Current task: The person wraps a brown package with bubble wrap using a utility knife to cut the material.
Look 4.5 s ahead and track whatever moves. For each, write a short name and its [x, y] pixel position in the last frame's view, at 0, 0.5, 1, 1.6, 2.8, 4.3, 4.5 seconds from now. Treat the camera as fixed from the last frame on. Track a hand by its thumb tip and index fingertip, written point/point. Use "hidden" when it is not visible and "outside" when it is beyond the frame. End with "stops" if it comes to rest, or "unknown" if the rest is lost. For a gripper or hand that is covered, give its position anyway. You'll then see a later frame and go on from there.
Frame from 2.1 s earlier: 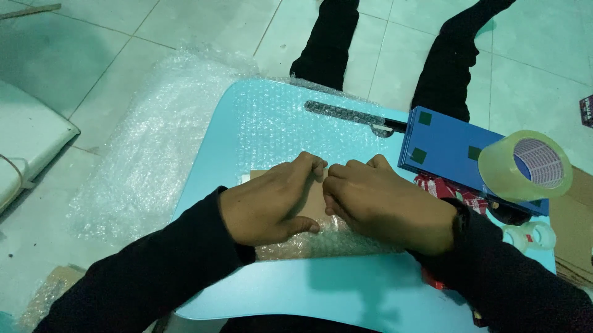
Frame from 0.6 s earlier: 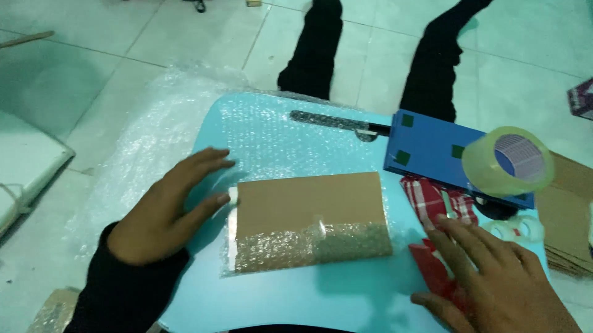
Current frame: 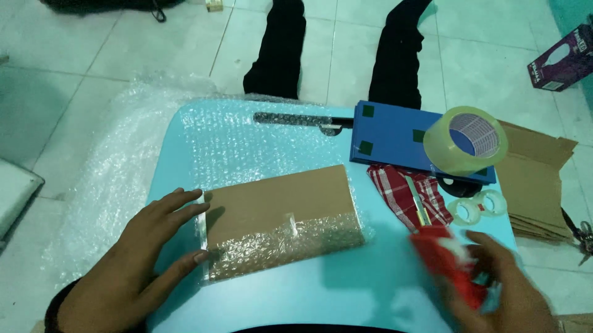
brown cardboard package: [281, 221] [276, 225] [276, 225] [271, 229] [271, 230] [274, 226] [277, 232]
red tape dispenser: [451, 265] [458, 258] [467, 248] stops
left hand: [201, 265]/[207, 212] [201, 227]/[202, 180] [197, 211]/[206, 186] [193, 214]/[206, 198] [196, 214]/[209, 199] [194, 208]/[209, 195] [191, 214]/[206, 212]

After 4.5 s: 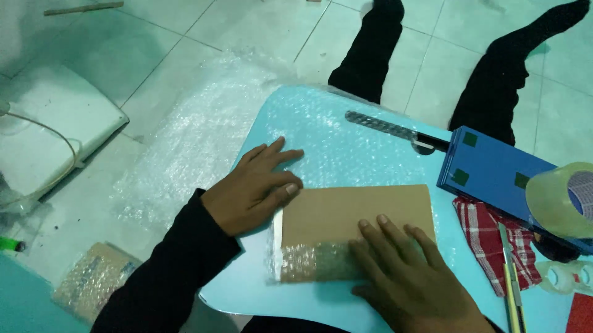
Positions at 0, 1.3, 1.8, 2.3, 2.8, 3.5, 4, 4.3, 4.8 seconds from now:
brown cardboard package: [352, 231] [341, 263] [343, 283] [336, 217] [341, 207] [336, 247] [346, 260] [354, 275] [325, 200]
bubble wrap sheet: [347, 166] [341, 188] [341, 198] [325, 167] [332, 170] [330, 201] [343, 215] [345, 225] [314, 195]
left hand: [292, 193]/[297, 193] [270, 172]/[270, 143] [268, 170]/[270, 144] [241, 157]/[242, 120] [241, 167]/[260, 141] [234, 164]/[246, 136] [239, 163]/[249, 140] [240, 161]/[248, 141] [234, 161]/[245, 139]
right hand: [358, 292]/[353, 242] [370, 269]/[349, 246] [406, 327]/[375, 279] [384, 214]/[373, 192] [356, 177]/[343, 159] [347, 234]/[336, 200] [349, 308]/[331, 266] [380, 303]/[352, 273] [353, 197]/[346, 176]

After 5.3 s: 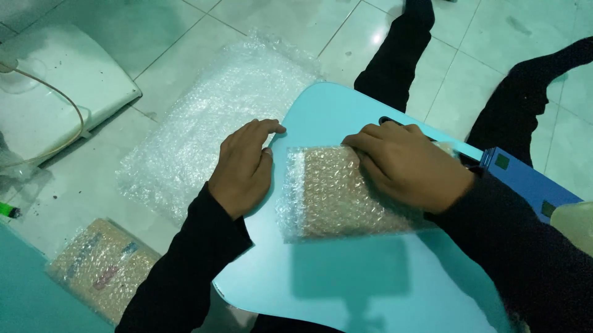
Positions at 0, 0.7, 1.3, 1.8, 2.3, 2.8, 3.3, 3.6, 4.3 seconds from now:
brown cardboard package: [352, 192] [350, 199] [380, 201] [401, 226] [399, 242] [378, 204] [410, 249] [445, 266] [475, 274]
bubble wrap sheet: [343, 192] [341, 201] [375, 204] [396, 229] [394, 245] [374, 207] [407, 252] [442, 271] [472, 277]
left hand: [263, 155]/[282, 132] [263, 156]/[283, 129] [322, 183]/[341, 153] [350, 220]/[361, 191] [352, 202]/[371, 201] [320, 176]/[351, 149] [341, 264]/[359, 194] [371, 287]/[405, 219] [428, 298]/[437, 232]
right hand: [360, 159]/[349, 144] [350, 164]/[334, 156] [386, 277]/[372, 235] [409, 258]/[402, 234] [431, 209]/[424, 177] [396, 170]/[385, 138] [463, 231]/[459, 209] [482, 234]/[464, 205] outside

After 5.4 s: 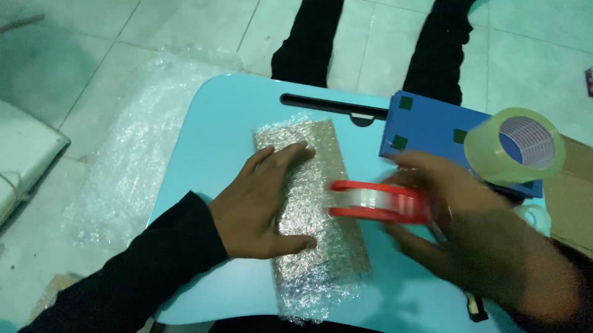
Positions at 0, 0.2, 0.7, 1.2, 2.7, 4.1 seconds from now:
brown cardboard package: [311, 215] [315, 216] [327, 234] stops
bubble wrap sheet: [311, 218] [315, 220] [327, 237] stops
red tape dispenser: [380, 202] [318, 183] [323, 181] [485, 37] hidden outside
left hand: [308, 242]/[304, 150] [310, 242]/[302, 144] [309, 213]/[314, 159] [395, 106]/outside unknown
right hand: [402, 249]/[395, 163] [333, 209]/[320, 144] [337, 206]/[328, 151] [466, 128]/outside outside outside

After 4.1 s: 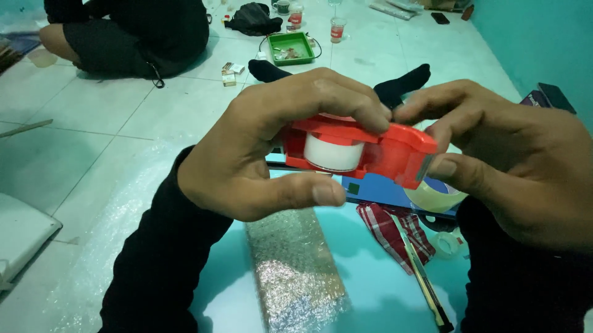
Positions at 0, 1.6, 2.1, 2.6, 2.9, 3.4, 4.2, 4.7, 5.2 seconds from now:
red tape dispenser: [357, 150] [348, 133] [358, 251] [357, 248] [357, 248] [357, 248] [357, 248] [357, 248] [363, 232]
left hand: [344, 203]/[374, 126] [331, 153]/[359, 115] [339, 258]/[365, 246] [391, 243]/[411, 182] [354, 213]/[355, 186] [350, 189]/[350, 185] [339, 194]/[360, 153] [266, 257]/[297, 232] [286, 243]/[295, 240]

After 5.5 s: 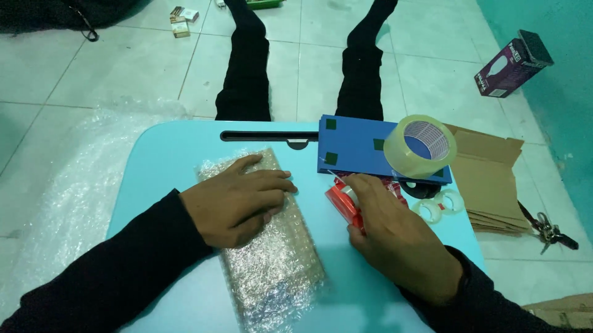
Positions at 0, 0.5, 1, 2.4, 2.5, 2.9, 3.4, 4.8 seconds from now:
brown cardboard package: [264, 240] [267, 241] [260, 248] [260, 250] [261, 250] [260, 249] [263, 249] [231, 236]
bubble wrap sheet: [264, 244] [267, 244] [260, 252] [260, 253] [260, 253] [260, 253] [262, 253] [235, 237]
red tape dispenser: [346, 203] [334, 206] [287, 199] stops
left hand: [259, 216]/[270, 216] [261, 217]/[273, 214] [265, 213]/[280, 199] [248, 218]/[249, 211] [249, 218]/[248, 212] [249, 220]/[250, 208] [249, 221]/[253, 205] [246, 275]/[262, 213]
right hand: [354, 226]/[346, 177] [341, 231]/[336, 182] [325, 230]/[333, 234] [273, 216]/[291, 226] [273, 216]/[293, 225] [281, 212]/[301, 223] [285, 210]/[301, 202] [410, 249]/[403, 220]

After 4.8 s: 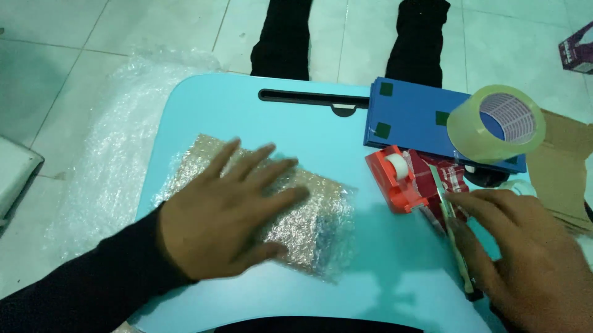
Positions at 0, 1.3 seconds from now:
brown cardboard package: [264, 205] [247, 160]
bubble wrap sheet: [269, 207] [252, 158]
left hand: [277, 247]/[298, 184] [288, 175]/[318, 152]
right hand: [460, 239]/[455, 206] [460, 268]/[471, 253]

